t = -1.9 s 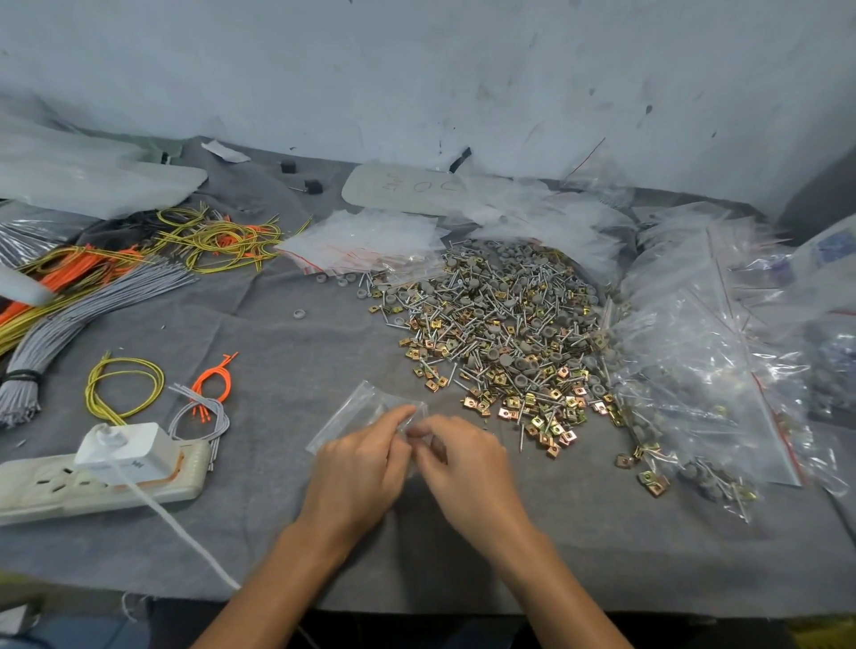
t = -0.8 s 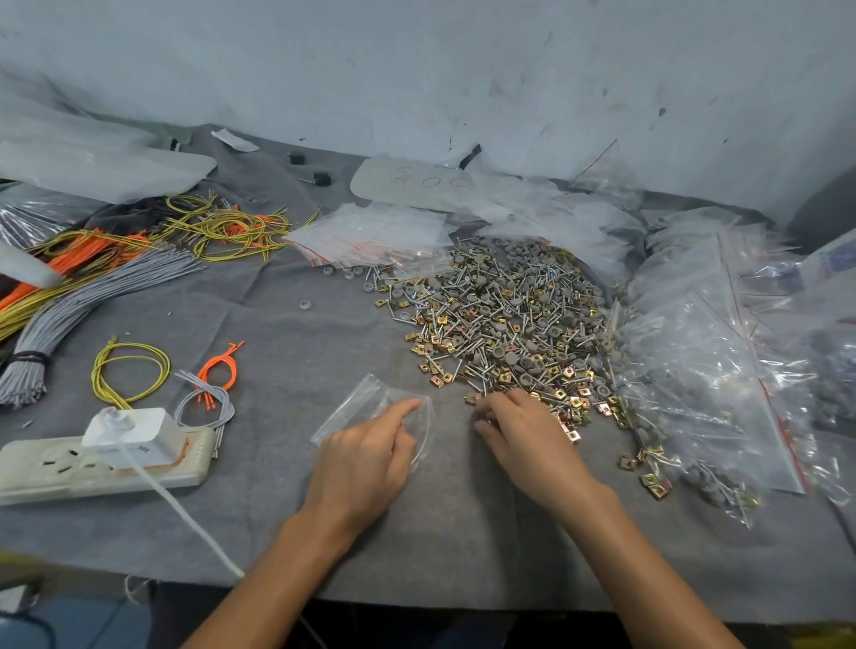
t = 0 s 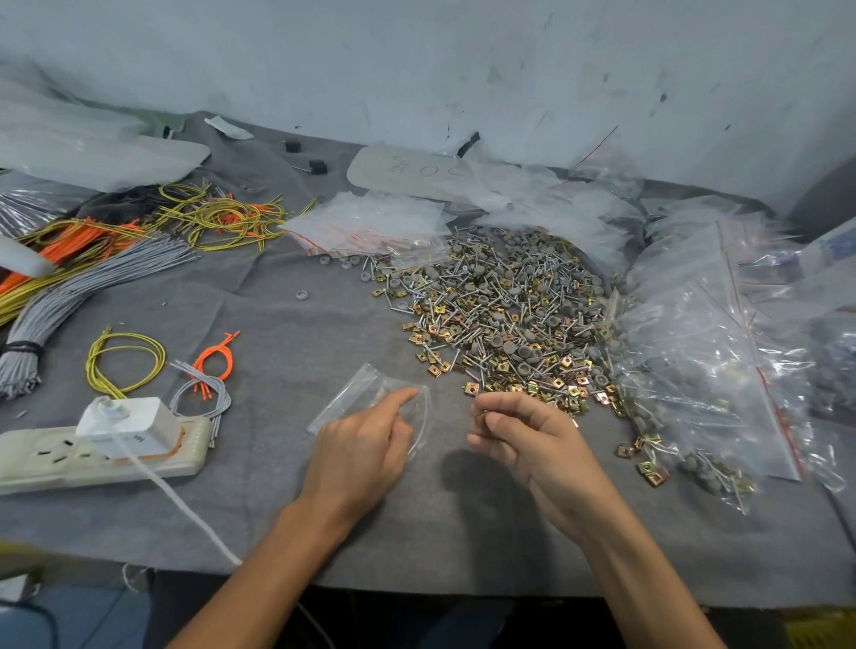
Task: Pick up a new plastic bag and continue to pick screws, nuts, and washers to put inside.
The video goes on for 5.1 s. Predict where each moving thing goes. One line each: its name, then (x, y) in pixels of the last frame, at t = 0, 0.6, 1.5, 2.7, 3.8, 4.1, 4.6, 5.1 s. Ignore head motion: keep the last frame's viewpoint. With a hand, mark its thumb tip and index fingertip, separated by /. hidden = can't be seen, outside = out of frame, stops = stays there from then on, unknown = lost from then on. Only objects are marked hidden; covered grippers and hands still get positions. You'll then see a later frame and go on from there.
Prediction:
right hand: (486, 420)/(473, 407) (407, 429)/(407, 417) (517, 352)/(518, 348) (525, 357)/(523, 355) (420, 417)/(413, 412) (429, 408)/(418, 405) (429, 408)/(421, 401) (429, 414)/(418, 396)

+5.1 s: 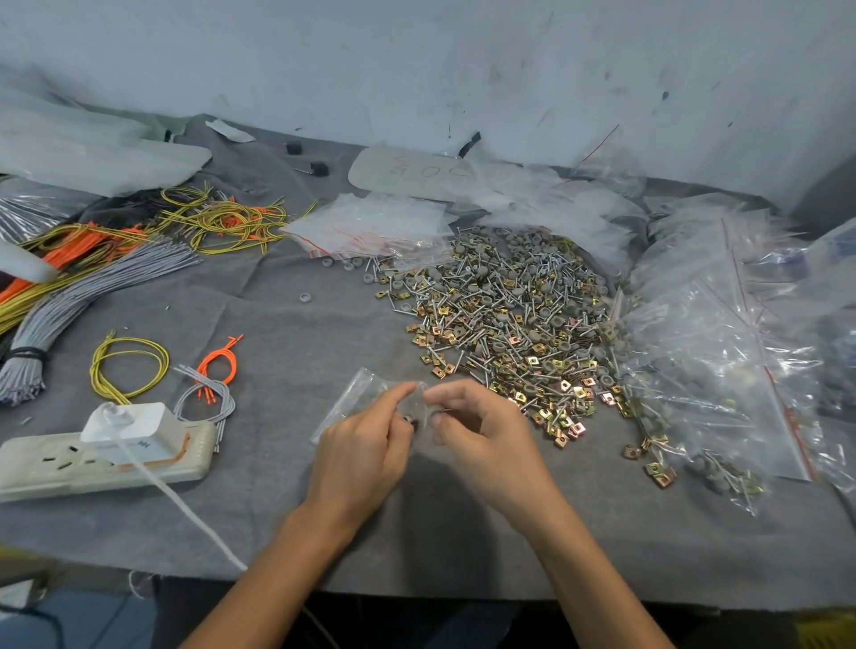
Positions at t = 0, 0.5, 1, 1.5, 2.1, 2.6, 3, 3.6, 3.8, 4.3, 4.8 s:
small clear zip bag: (368, 403) (383, 392) (393, 397) (384, 399) (379, 395) (384, 399) (383, 399) (379, 396) (382, 396) (387, 401) (389, 402)
silver screw: (517, 417) (517, 417) (517, 417) (517, 417) (517, 417) (517, 417) (517, 417) (517, 417) (517, 417) (510, 420) (480, 408)
left hand: (402, 412)/(414, 379) (385, 402)/(393, 364) (388, 403)/(399, 379) (398, 410)/(411, 388) stops
right hand: (435, 416)/(423, 398) (407, 411)/(420, 385) (486, 396)/(481, 387) (525, 389)/(521, 384) (412, 419)/(408, 399) (465, 362)/(470, 371) (477, 348)/(482, 343) (416, 437)/(425, 430) (411, 430)/(410, 417) (522, 420)/(513, 412) (492, 413)/(497, 422)

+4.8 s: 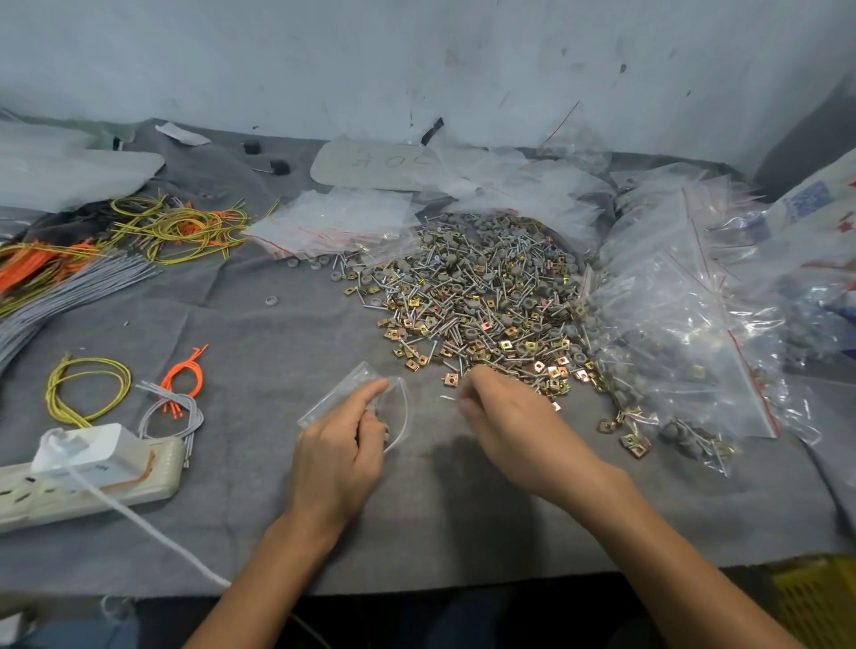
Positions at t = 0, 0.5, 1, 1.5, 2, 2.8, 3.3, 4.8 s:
right hand: (464, 401)/(469, 410) (388, 412)/(389, 405) (454, 314)/(446, 312) (457, 324)/(448, 326) (454, 325)/(459, 329) (398, 421)/(396, 421) (386, 423)/(382, 417) (404, 418)/(417, 419)

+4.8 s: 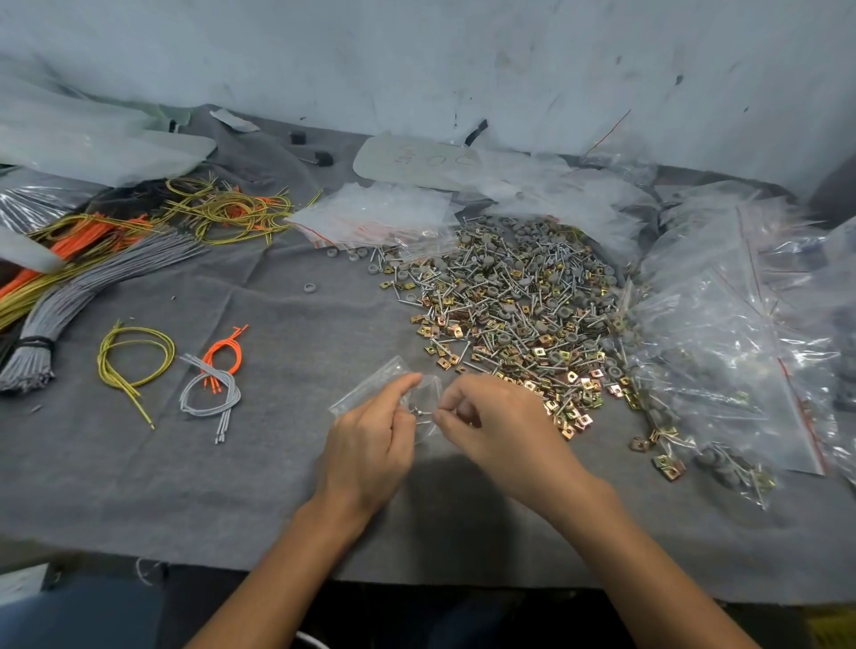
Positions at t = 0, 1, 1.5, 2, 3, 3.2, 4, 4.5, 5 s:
right hand: (437, 415)/(449, 417) (488, 359)/(495, 360) (474, 381)/(475, 383) (418, 411)/(413, 402) (493, 377)/(495, 372) (492, 375)/(492, 374) (432, 417)/(412, 406) (485, 361)/(489, 371) (480, 377)/(481, 383)

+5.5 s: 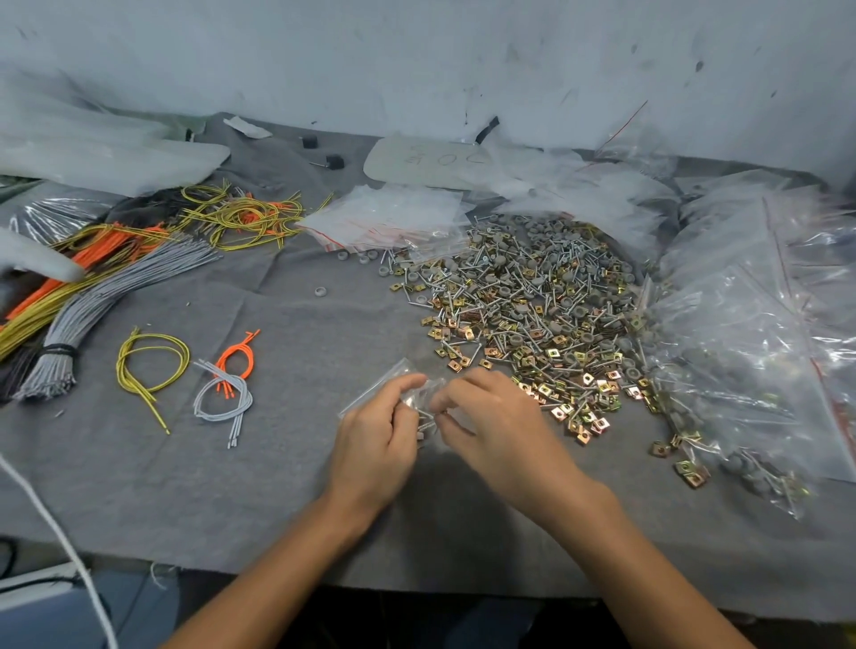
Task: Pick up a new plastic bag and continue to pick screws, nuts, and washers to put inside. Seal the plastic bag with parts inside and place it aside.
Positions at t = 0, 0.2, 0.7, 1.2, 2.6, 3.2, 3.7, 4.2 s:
small clear zip bag: (396, 395) (396, 394) (400, 397) (413, 402) (426, 442) (456, 451) (465, 437) (468, 434)
left hand: (402, 405)/(423, 375) (400, 403)/(423, 375) (406, 402)/(423, 374) (390, 400)/(381, 403) (424, 375)/(427, 374) (447, 385)/(441, 398) (435, 381)/(427, 398) (430, 370)/(418, 358)
right hand: (439, 417)/(436, 412) (433, 410)/(431, 401) (439, 398)/(442, 377) (447, 359)/(433, 352) (430, 370)/(439, 373) (477, 390)/(481, 385) (544, 403)/(548, 407) (538, 431)/(537, 397)

